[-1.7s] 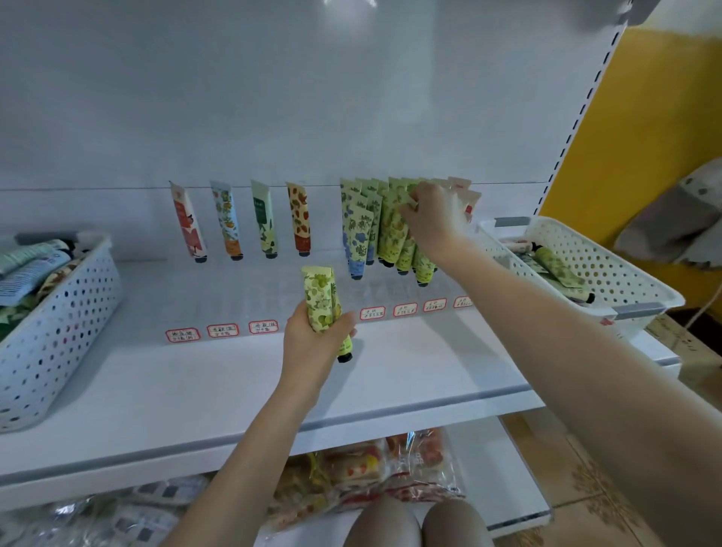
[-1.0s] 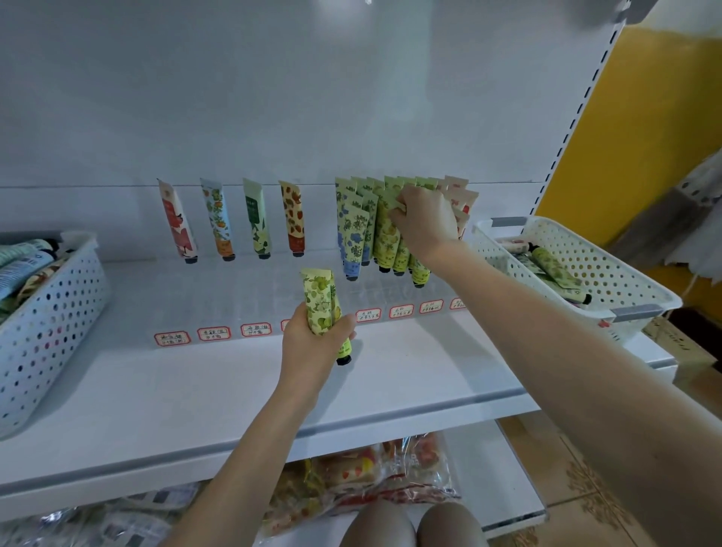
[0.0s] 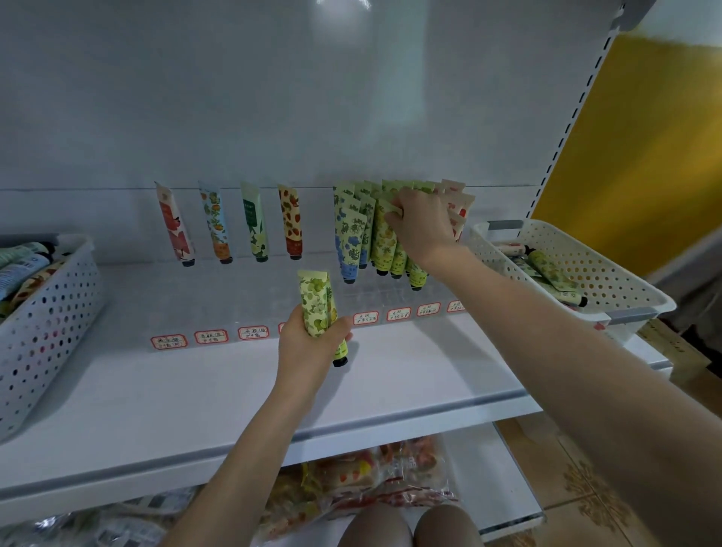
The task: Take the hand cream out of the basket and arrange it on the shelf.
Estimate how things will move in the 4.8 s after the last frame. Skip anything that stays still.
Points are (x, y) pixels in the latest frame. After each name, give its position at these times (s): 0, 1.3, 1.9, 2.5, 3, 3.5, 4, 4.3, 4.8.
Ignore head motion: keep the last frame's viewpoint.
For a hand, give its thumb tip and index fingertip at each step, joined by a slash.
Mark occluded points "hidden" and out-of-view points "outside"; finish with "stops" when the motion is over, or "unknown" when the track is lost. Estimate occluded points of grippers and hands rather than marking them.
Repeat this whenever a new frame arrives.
yellow-green hand cream tube: (335, 324) (331, 324) (336, 309) (369, 325) (427, 248) (407, 251) stops
green leaf-print hand cream tube: (316, 314) (313, 315) (310, 311) (321, 337) (316, 335) (319, 334) (324, 333) (327, 332) (334, 317)
left hand: (349, 314)/(336, 311) (345, 314)/(333, 311) (357, 308)/(343, 303) (373, 349)/(362, 327) (355, 332)/(328, 345) (341, 334)/(333, 335) (330, 316)/(336, 331) (321, 324)/(334, 328) (337, 331)/(345, 315)
right hand: (399, 208)/(406, 220) (394, 219)/(402, 223) (397, 194)/(395, 203) (385, 282)/(385, 291) (449, 223)/(441, 240) (428, 231)/(432, 250) (422, 230)/(423, 248) (422, 233)/(427, 251) (434, 217)/(427, 225)

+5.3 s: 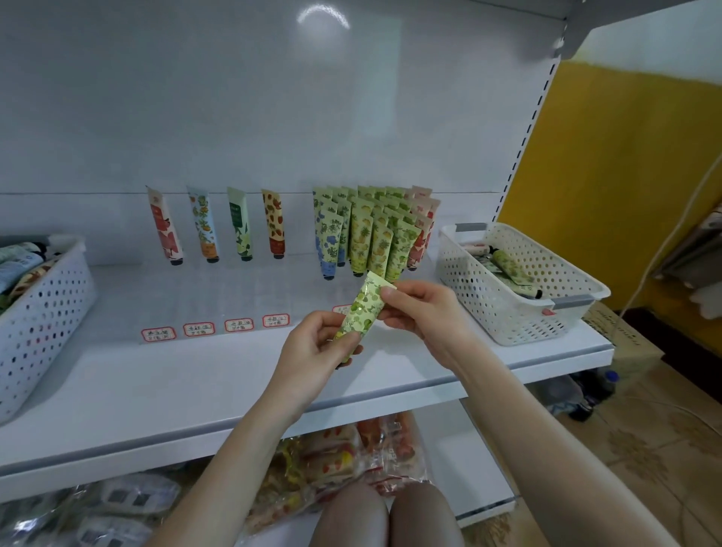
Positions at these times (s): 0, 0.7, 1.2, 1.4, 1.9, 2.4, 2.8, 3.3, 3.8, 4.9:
green leaf-print hand cream tube: (362, 312) (430, 244) (415, 249) (412, 251) (410, 256) (409, 258) (410, 257) stops
left hand: (358, 329)/(355, 320) (384, 349)/(366, 341) (383, 349)/(365, 340) (386, 349)/(366, 339) (384, 348)/(367, 340) (382, 349)/(367, 339) (381, 347)/(366, 345) (381, 348)/(368, 340) (385, 347)/(368, 344) (502, 251)/(489, 255)
right hand: (381, 292)/(377, 296) (448, 218)/(444, 231) (429, 225)/(432, 242) (424, 224)/(430, 239) (419, 234)/(419, 244) (419, 233)/(419, 245) (421, 230)/(424, 239) (422, 228)/(424, 233) (430, 232)/(433, 239) (523, 289)/(543, 293)

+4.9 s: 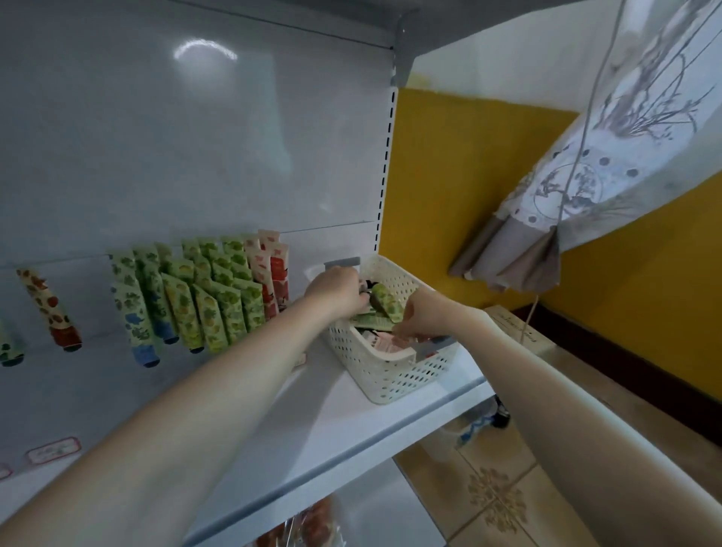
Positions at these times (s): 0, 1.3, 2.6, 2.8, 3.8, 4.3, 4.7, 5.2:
pink and red hand cream tube: (386, 341) (383, 337) (335, 298) (265, 354) (301, 332) (294, 281) (290, 289) (290, 288)
blue-flowered green hand cream tube: hidden hidden (212, 383) (142, 474) (124, 518) (153, 455) (163, 447) (166, 448)
blue-flowered green hand cream tube: hidden hidden (178, 274) (102, 345) (81, 422) (108, 372) (121, 374) (126, 376)
left hand: (367, 291)/(354, 297) (360, 312)/(347, 299) (214, 306)/(213, 298) (147, 381)/(148, 366) (124, 436)/(134, 426) (143, 395)/(148, 378) (154, 394)/(164, 373) (159, 393)/(164, 377)
right hand: (393, 331)/(410, 335) (389, 349)/(402, 339) (325, 302)/(324, 287) (248, 349)/(257, 333) (315, 309)/(318, 321) (310, 260)/(309, 269) (298, 263)/(302, 267) (302, 268)/(302, 272)

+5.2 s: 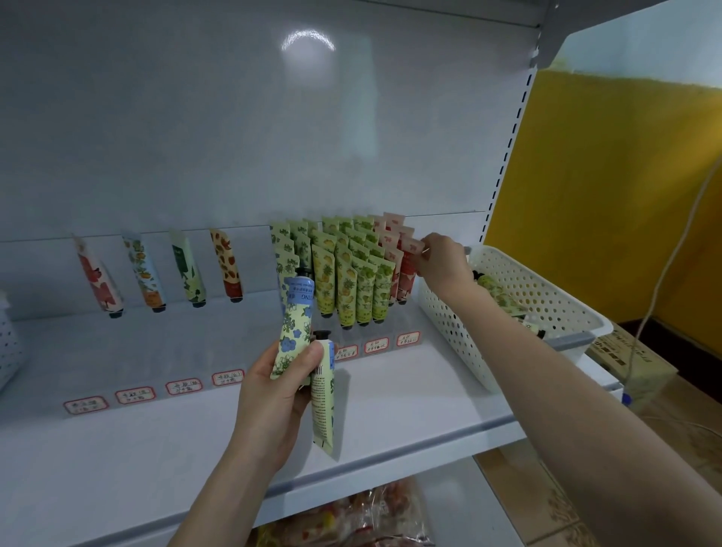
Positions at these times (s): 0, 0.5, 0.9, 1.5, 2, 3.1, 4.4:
blue-flowered green hand cream tube: (323, 392) (323, 393) (328, 384) (287, 372) (299, 362) (317, 280) (314, 281)
blue-flowered green hand cream tube: (294, 327) (295, 328) (286, 315) (179, 317) (159, 342) (164, 361) (167, 357)
left hand: (318, 346)/(320, 333) (320, 347)/(322, 335) (315, 335)/(318, 323) (237, 331)/(231, 319) (212, 348)/(208, 332) (188, 371)/(185, 349) (189, 369)/(192, 344)
right hand: (423, 252)/(420, 256) (414, 262)/(426, 247) (427, 242)/(424, 243) (281, 391)/(265, 403) (304, 373)/(303, 374) (321, 247)/(322, 266) (320, 229)/(314, 233)

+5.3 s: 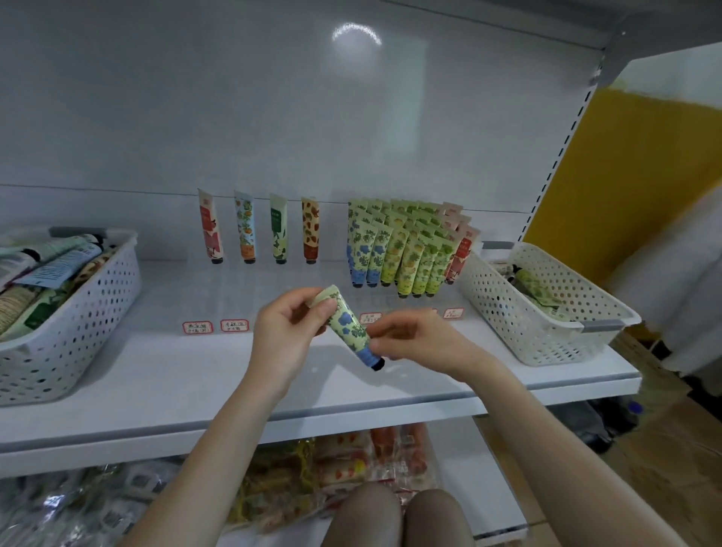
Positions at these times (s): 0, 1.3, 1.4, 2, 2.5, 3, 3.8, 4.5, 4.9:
blue-flowered green hand cream tube: (347, 327) (371, 257) (371, 257) (371, 257) (370, 259) (365, 264) stops
left hand: (331, 300)/(334, 293) (342, 356)/(330, 369) (340, 356)/(330, 368) (342, 355)/(330, 370) (341, 356)/(328, 372) (413, 319)/(408, 301) (523, 265)/(515, 269) (501, 268)/(498, 265) (514, 290)/(493, 275)
right hand: (367, 345)/(364, 337) (367, 279)/(379, 286) (366, 278)/(379, 285) (369, 280)/(377, 286) (369, 283)/(378, 291) (453, 243)/(454, 235) (558, 304)/(559, 307) (552, 323)/(565, 312) (556, 324)/(562, 311)

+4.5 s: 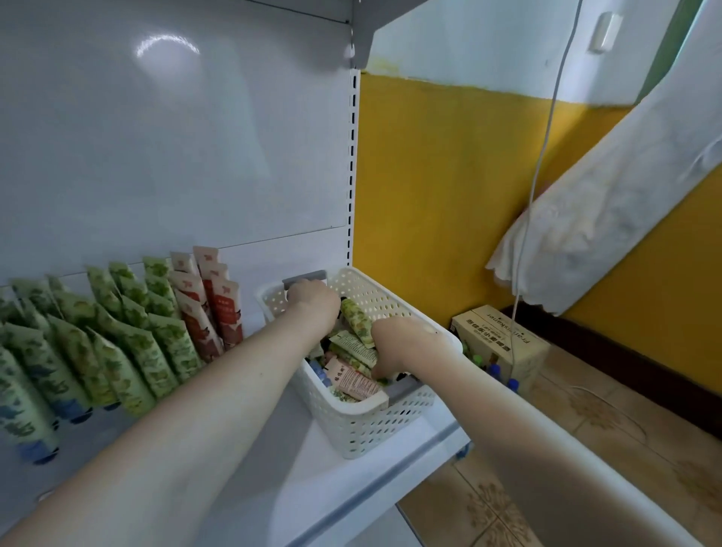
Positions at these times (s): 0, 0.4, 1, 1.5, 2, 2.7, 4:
blue-flowered green hand cream tube: hidden hidden hidden (330, 270) (135, 435) (18, 403) (20, 413)
blue-flowered green hand cream tube: hidden hidden hidden (193, 345) outside outside outside
pink and red hand cream tube: hidden hidden (330, 265) (151, 265) outside outside outside
left hand: (315, 308)/(316, 302) (339, 332)/(315, 315) (331, 286)/(321, 277) (190, 294)/(201, 287) outside outside outside
right hand: (383, 368)/(389, 353) (389, 367)/(387, 352) (386, 363)/(388, 350) (320, 279)/(318, 280) (161, 429)/(196, 439) (83, 394)/(78, 418) (95, 404)/(68, 428)

